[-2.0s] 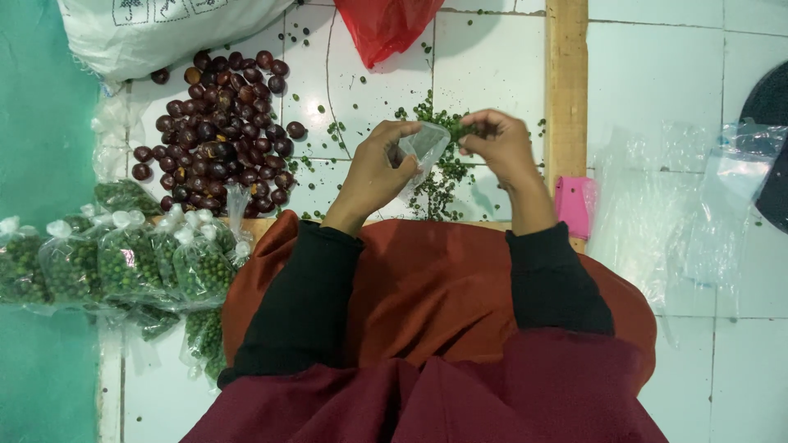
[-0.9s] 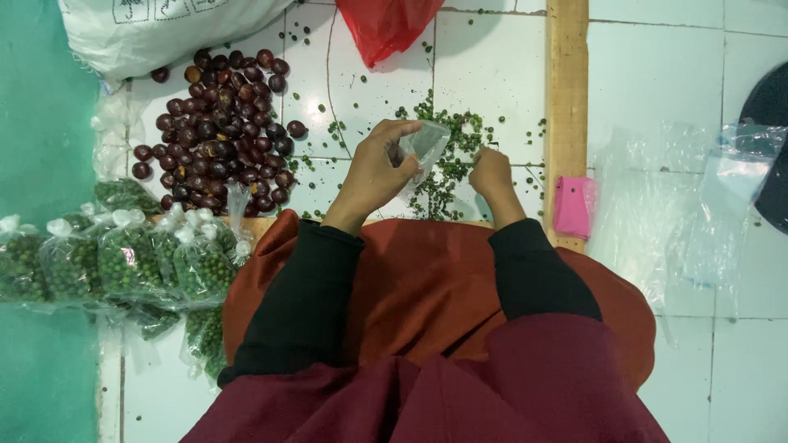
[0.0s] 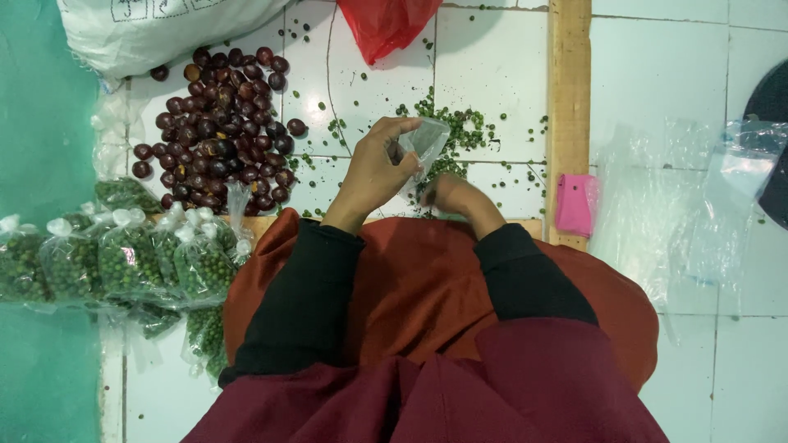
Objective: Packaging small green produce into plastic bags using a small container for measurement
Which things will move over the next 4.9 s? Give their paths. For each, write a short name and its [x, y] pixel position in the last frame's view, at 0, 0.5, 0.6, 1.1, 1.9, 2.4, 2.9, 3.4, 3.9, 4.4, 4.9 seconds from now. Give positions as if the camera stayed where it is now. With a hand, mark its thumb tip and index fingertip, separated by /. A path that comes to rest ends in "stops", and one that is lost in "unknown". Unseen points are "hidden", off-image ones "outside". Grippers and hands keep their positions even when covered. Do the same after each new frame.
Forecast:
clear plastic bag of green berries: [426, 144] [425, 142] [425, 144] [425, 144] [433, 148] [422, 148] [402, 140] [405, 138] stops
left hand: [410, 157]/[417, 123] [410, 155]/[418, 121] [411, 157]/[418, 122] [410, 152]/[417, 118] [420, 160]/[428, 125] [415, 158]/[424, 125] [384, 146]/[392, 108] stops
right hand: [435, 204]/[424, 205] [432, 189]/[441, 159] [430, 182]/[434, 158] [425, 177]/[422, 155] [458, 128]/[464, 111] [439, 137]/[417, 131] [437, 190]/[422, 184] [431, 186]/[438, 162] [430, 172]/[428, 166] [410, 171]/[426, 160] [417, 177]/[420, 173]

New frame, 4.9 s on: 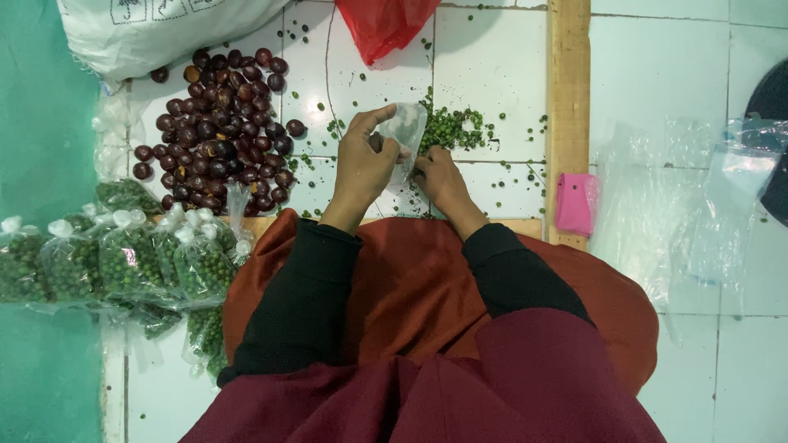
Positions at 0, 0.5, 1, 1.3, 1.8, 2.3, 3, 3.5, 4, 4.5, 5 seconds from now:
clear plastic bag of green berries: [406, 138] [408, 137] [430, 146] [419, 158] [410, 142] [404, 136] [405, 136] [405, 136] [405, 136] [406, 137] [415, 138]
left hand: [387, 142]/[394, 109] [388, 143]/[395, 109] [416, 157]/[426, 123] [417, 158]/[427, 128] [392, 147]/[401, 114] [386, 144]/[392, 107] [387, 142]/[392, 107] [386, 141]/[393, 108] [386, 141]/[390, 108] [385, 143]/[393, 109] [397, 148]/[405, 114]
right hand: [417, 177]/[420, 172] [430, 176]/[425, 170] [460, 116]/[462, 100] [427, 148]/[412, 130] [458, 141]/[447, 140] [435, 190]/[419, 188] [427, 188]/[433, 158] [428, 173]/[425, 166] [427, 174]/[428, 166] [434, 173]/[433, 171] [445, 143]/[449, 135]

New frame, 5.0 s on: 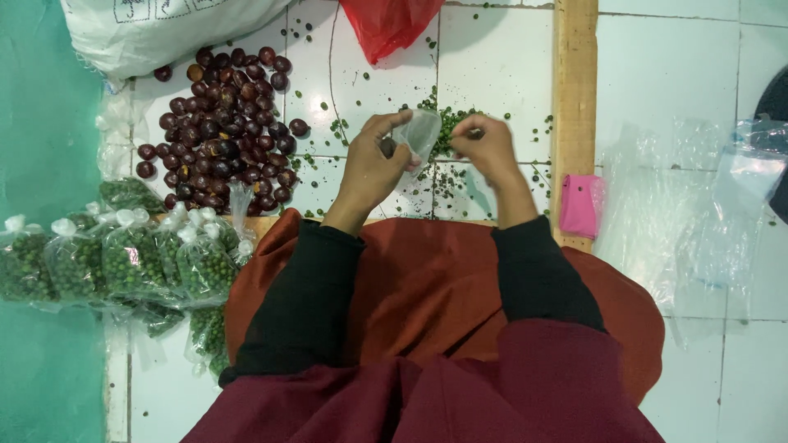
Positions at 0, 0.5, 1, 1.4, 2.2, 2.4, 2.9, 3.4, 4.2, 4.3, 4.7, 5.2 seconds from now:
clear plastic bag of green berries: [419, 138] [418, 152] [389, 130] [392, 135] [397, 139] [398, 139] [403, 139] [405, 139] [410, 146] [410, 148] [397, 161] [421, 205]
left hand: [400, 147]/[409, 113] [411, 153]/[422, 118] [371, 139]/[382, 104] [374, 141]/[383, 109] [380, 141]/[388, 107] [380, 141]/[388, 107] [384, 139]/[391, 107] [386, 140]/[394, 109] [407, 151]/[409, 120] [405, 151]/[410, 120] [379, 158]/[389, 119] [406, 170]/[405, 144]
right hand: [449, 142]/[453, 134] [423, 137]/[404, 135] [416, 185]/[413, 165] [438, 179]/[437, 162] [446, 192]/[460, 159] [431, 187]/[437, 159] [425, 177]/[422, 168] [423, 172]/[422, 168] [409, 128]/[405, 114] [407, 132]/[403, 120] [426, 154]/[414, 148] [421, 188]/[403, 150]

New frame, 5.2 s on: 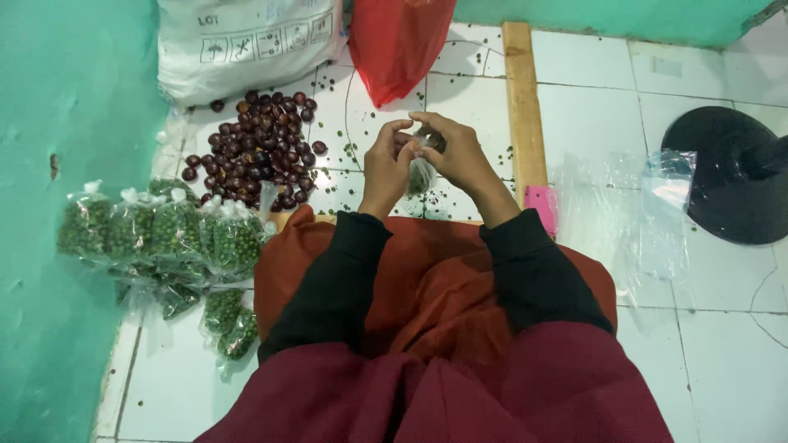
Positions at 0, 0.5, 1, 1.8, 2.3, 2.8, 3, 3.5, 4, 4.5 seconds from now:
clear plastic bag of green berries: [420, 166] [422, 184] [419, 207] [453, 177] [529, 157] [487, 199] [477, 192] [460, 186] [465, 190] [450, 189]
left hand: [409, 143]/[410, 122] [430, 170]/[440, 163] [450, 175]/[451, 187] [463, 157]/[454, 142] [521, 145]/[534, 140] [496, 162]/[498, 152] [466, 165]/[473, 142] [449, 162]/[453, 153] [464, 173]/[463, 168] [451, 168]/[453, 171]
right hand: [420, 152]/[410, 120] [421, 154]/[418, 152] [455, 164]/[463, 161] [494, 170]/[491, 178] [482, 155]/[471, 168] [519, 145]/[504, 151] [485, 166]/[483, 145] [462, 177]/[466, 174] [473, 177]/[476, 178] [458, 182]/[460, 174]

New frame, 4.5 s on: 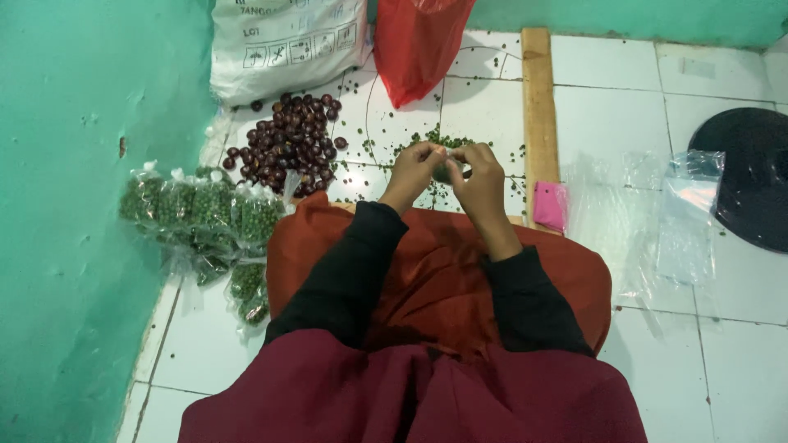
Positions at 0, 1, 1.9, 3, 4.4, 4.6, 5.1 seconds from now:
clear plastic bag of green berries: [445, 170] [426, 166] [264, 222] hidden hidden [246, 259] [246, 259]
small clear plastic bag: hidden hidden hidden hidden [579, 152] [515, 129] [411, 143]
left hand: [446, 151]/[449, 154] [413, 170]/[408, 153] [238, 221]/[221, 229] [464, 170]/[463, 162] [576, 173]/[580, 171] [518, 147]/[523, 143] [379, 129]/[380, 125]
right hand: [451, 162]/[452, 155] [452, 134]/[455, 135] [240, 180]/[242, 182] [492, 156]/[491, 153] [603, 178]/[608, 169] [548, 147]/[546, 140] [444, 142]/[440, 140]

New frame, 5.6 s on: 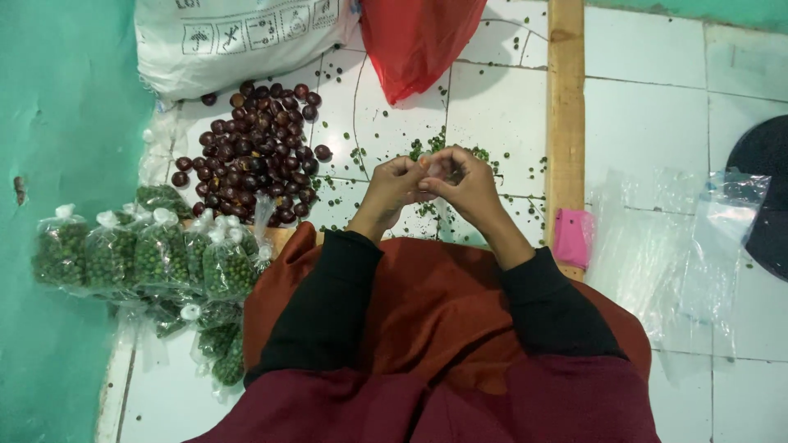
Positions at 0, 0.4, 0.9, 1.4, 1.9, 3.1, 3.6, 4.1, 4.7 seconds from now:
small clear plastic bag: [421, 194] [421, 180] [428, 158] [394, 147] [387, 136] [403, 145] stops
left hand: [431, 156]/[424, 177] [426, 153]/[413, 173] [412, 160]/[411, 159] [371, 131]/[378, 122] [370, 128]/[371, 111] [385, 146]/[398, 119] stops
right hand: [417, 182]/[430, 162] [450, 151]/[455, 143] [445, 162]/[434, 162] [460, 155]/[459, 146] [454, 165]/[452, 157] [445, 188]/[445, 176] [464, 189]/[463, 176] [484, 165]/[476, 159] [451, 171]/[451, 169]

